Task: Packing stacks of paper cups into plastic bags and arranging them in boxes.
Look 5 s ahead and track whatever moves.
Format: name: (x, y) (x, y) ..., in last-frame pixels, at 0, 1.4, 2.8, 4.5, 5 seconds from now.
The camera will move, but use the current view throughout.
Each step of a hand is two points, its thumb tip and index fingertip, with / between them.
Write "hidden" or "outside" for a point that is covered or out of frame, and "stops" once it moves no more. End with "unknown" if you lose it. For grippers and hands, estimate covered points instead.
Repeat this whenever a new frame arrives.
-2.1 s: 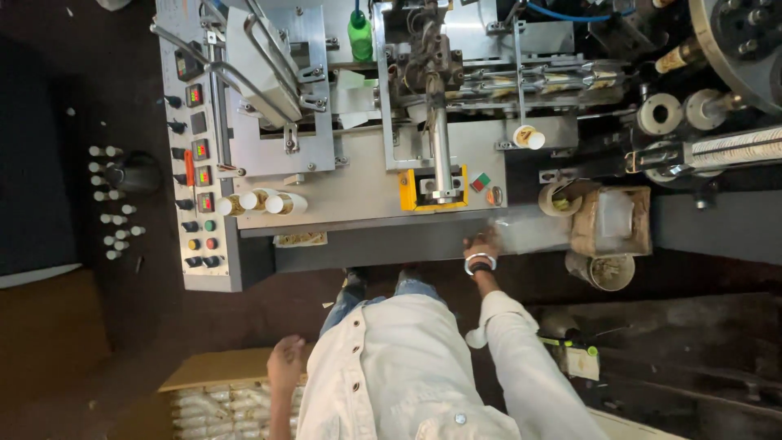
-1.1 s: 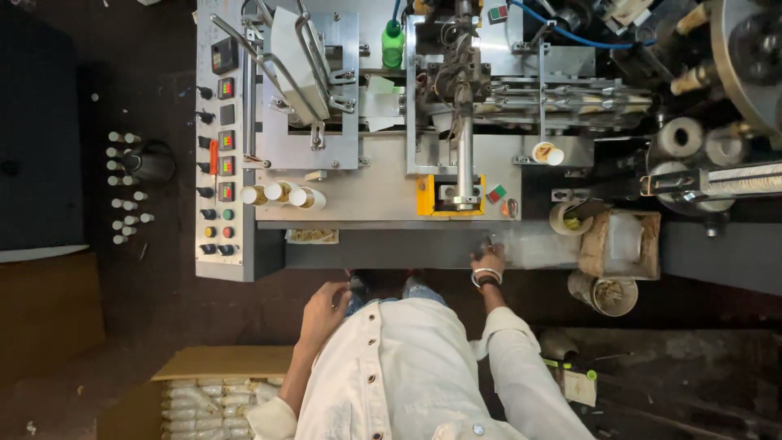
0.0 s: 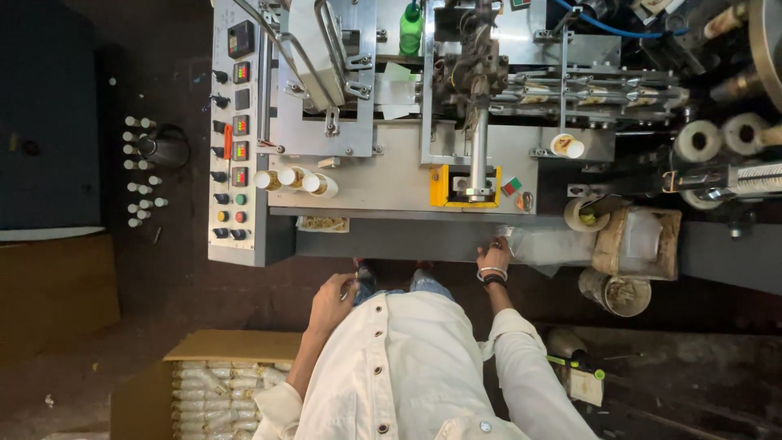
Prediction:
stack of paper cups: (320, 185) (320, 185) (361, 245) hidden hidden
stack of paper cups: (758, 178) (758, 178) (758, 178) (758, 178) outside
clear plastic bag: (538, 246) (367, 261) (357, 249) hidden hidden
left hand: (357, 286)/(354, 280) (351, 254)/(358, 251) (352, 242)/(357, 235) (306, 325)/(309, 324) (323, 304)/(325, 296)
right hand: (480, 247)/(494, 237) (382, 246)/(374, 242) (351, 223)/(353, 220) (711, 216)/(738, 213) (759, 181)/outside

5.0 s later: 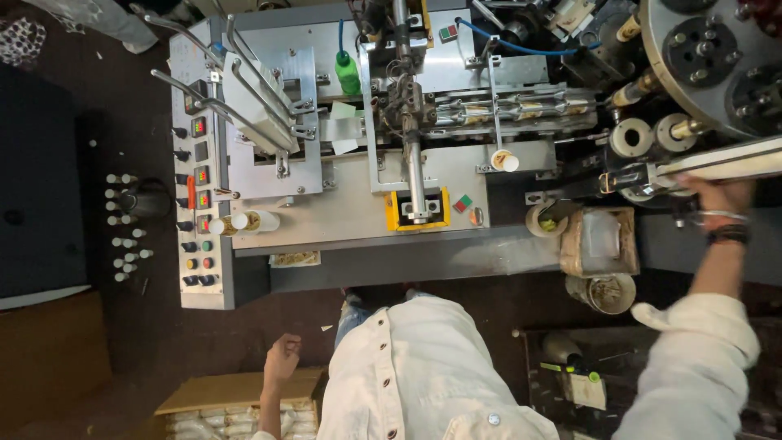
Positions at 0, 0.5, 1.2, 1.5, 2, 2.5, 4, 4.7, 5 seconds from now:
stack of paper cups: (727, 164) (703, 162) (325, 266) (265, 274) (218, 320) (216, 327) (276, 219) stops
stack of paper cups: hidden hidden hidden hidden (271, 221) (249, 229) (248, 222) stops
left hand: (296, 345)/(298, 337) (336, 300)/(335, 287) (314, 321)/(312, 288) (286, 325)/(272, 278) (246, 331)/(234, 305) (244, 333)/(234, 311) (260, 305)/(279, 293) (276, 293)/(291, 285) (286, 295)/(301, 288)
right hand: (679, 180)/(696, 167) (627, 184)/(658, 153) (346, 238)/(360, 213) (279, 260)/(283, 244) (281, 240)/(295, 218) (269, 234)/(273, 206) (289, 228)/(293, 202) (517, 231)/(517, 230) (482, 161)/(515, 146)

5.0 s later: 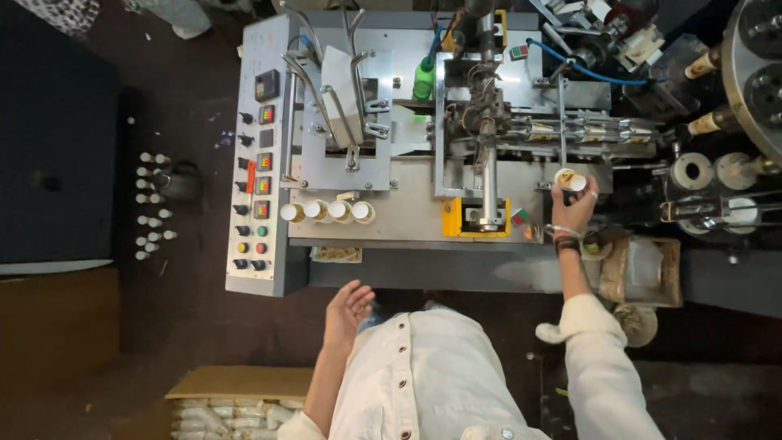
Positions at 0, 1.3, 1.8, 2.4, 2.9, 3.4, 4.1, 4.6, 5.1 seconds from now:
short stack of printed paper cups: (571, 181) (345, 219) (367, 213) (431, 280) (579, 194) stops
clear plastic bag: hidden hidden hidden hidden hidden (539, 274) (542, 273) (413, 295) (399, 292)
left hand: (345, 288)/(357, 282) (295, 299)/(309, 292) (301, 291)/(314, 284) (312, 285)/(323, 280) (345, 280)/(354, 275) (341, 295)/(349, 289) (346, 290)/(354, 287) (421, 297)/(409, 264) (397, 282)/(395, 283)
right hand: (555, 185)/(590, 175) (344, 231)/(355, 200) (367, 219)/(381, 195) (424, 288)/(434, 267) (562, 191)/(590, 183) (526, 249)/(541, 246) (509, 275)/(520, 270) (424, 294)/(418, 293) (408, 282)/(407, 275)

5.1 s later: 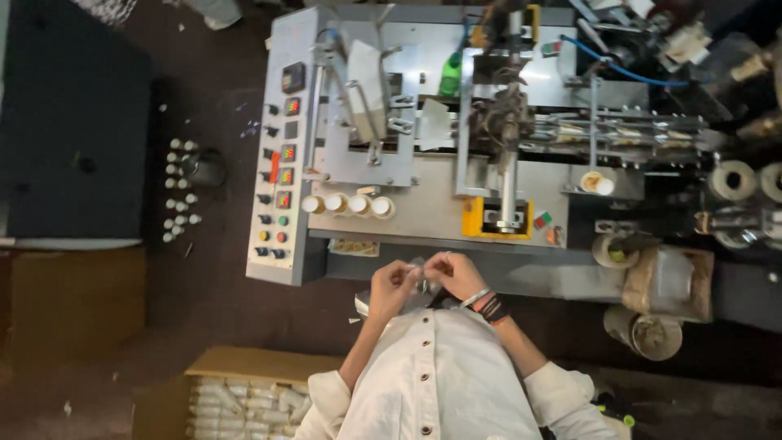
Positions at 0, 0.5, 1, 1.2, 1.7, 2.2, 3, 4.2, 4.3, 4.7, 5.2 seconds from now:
stack of paper cups: (382, 208) (382, 208) (382, 208) (382, 208) (382, 208) (387, 220) (379, 330) hidden hidden hidden hidden
clear plastic bag: (418, 282) (399, 284) (402, 286) (398, 293) (408, 307) (377, 245) (381, 322) hidden hidden hidden hidden
clear plastic bag: hidden hidden hidden hidden hidden hidden hidden (573, 272) (573, 272) (572, 270) (548, 267)
left hand: (416, 272)/(415, 274) (407, 273)/(410, 273) (380, 268)/(386, 277) (397, 283)/(400, 287) (403, 300)/(401, 306) (377, 223)/(383, 222) (399, 272)/(402, 272) (360, 325)/(358, 321) (390, 312)/(393, 313) (432, 301)/(434, 309) (425, 296)/(425, 297)
right hand: (428, 273)/(427, 266) (406, 261)/(403, 254) (421, 254)/(417, 259) (420, 258)/(417, 269) (414, 294)/(416, 290) (393, 203)/(393, 200) (398, 280)/(396, 298) (526, 284)/(551, 270) (526, 282)/(547, 270) (541, 276)/(550, 272) (516, 262)/(521, 254)

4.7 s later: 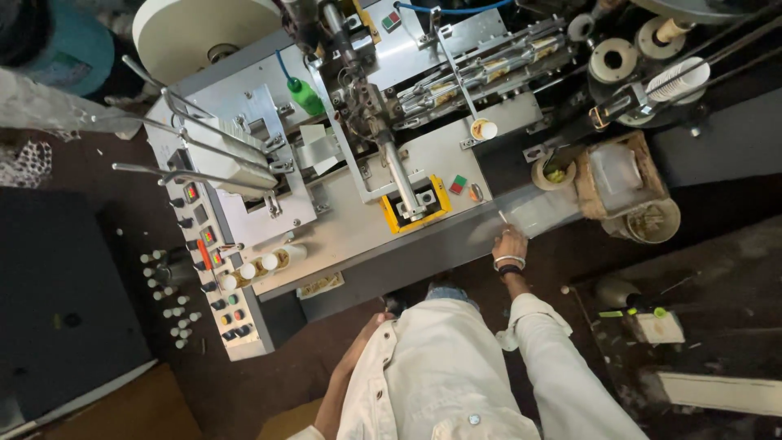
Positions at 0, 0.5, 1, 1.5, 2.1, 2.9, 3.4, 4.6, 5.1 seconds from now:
stack of paper cups: (283, 257) (283, 257) (283, 257) (283, 257) (283, 257) (321, 256) (343, 361) hidden hidden
clear plastic bag: (523, 219) (489, 230) (373, 281) (345, 303) (356, 325) (322, 262) (344, 350) hidden hidden
left hand: (382, 315)/(394, 318) (374, 314)/(382, 311) (372, 281)/(372, 276) (348, 292)/(356, 284) (343, 309)/(344, 312) (321, 269)/(322, 262) (350, 293)/(354, 293) (346, 396)/(342, 389) (348, 357)/(341, 350)
right hand: (497, 237)/(504, 229) (458, 238)/(462, 228) (381, 260)/(385, 263) (334, 283)/(331, 281) (347, 310)/(357, 313) (326, 240)/(321, 238) (342, 313)/(348, 331) (497, 247)/(514, 224) (504, 236)/(514, 224)

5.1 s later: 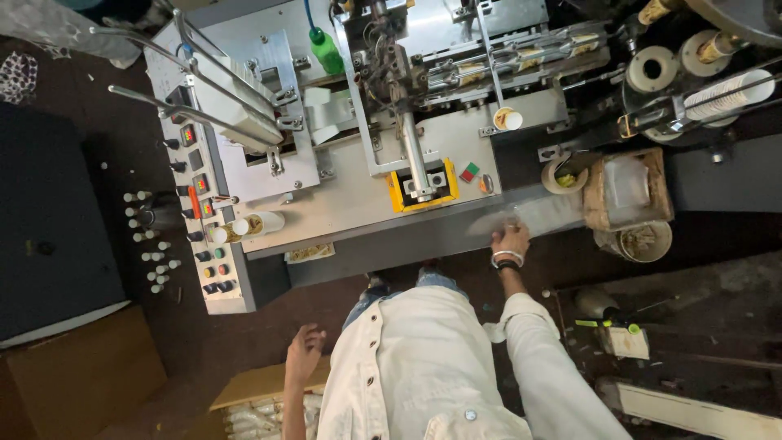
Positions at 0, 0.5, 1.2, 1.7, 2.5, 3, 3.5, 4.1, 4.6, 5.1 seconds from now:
stack of paper cups: (258, 224) (258, 224) (258, 224) (258, 224) (258, 224) (323, 271) (331, 314) hidden hidden hidden
clear plastic bag: (523, 216) (487, 229) (349, 283) (328, 285) (256, 263) (325, 271) (333, 305) hidden hidden hidden
left hand: (323, 335)/(316, 326) (335, 318)/(328, 310) (343, 276)/(346, 275) (295, 283)/(300, 281) (239, 259)/(249, 256) (321, 261)/(327, 255) (330, 278)/(336, 283) unknown
right hand: (494, 234)/(506, 224) (463, 231)/(465, 229) (345, 260)/(349, 260) (326, 262)/(330, 264) (243, 240)/(242, 237) (309, 247)/(312, 243) (358, 240)/(350, 251) (526, 199)/(542, 201) (544, 171)/(576, 165) (677, 114)/(739, 88)

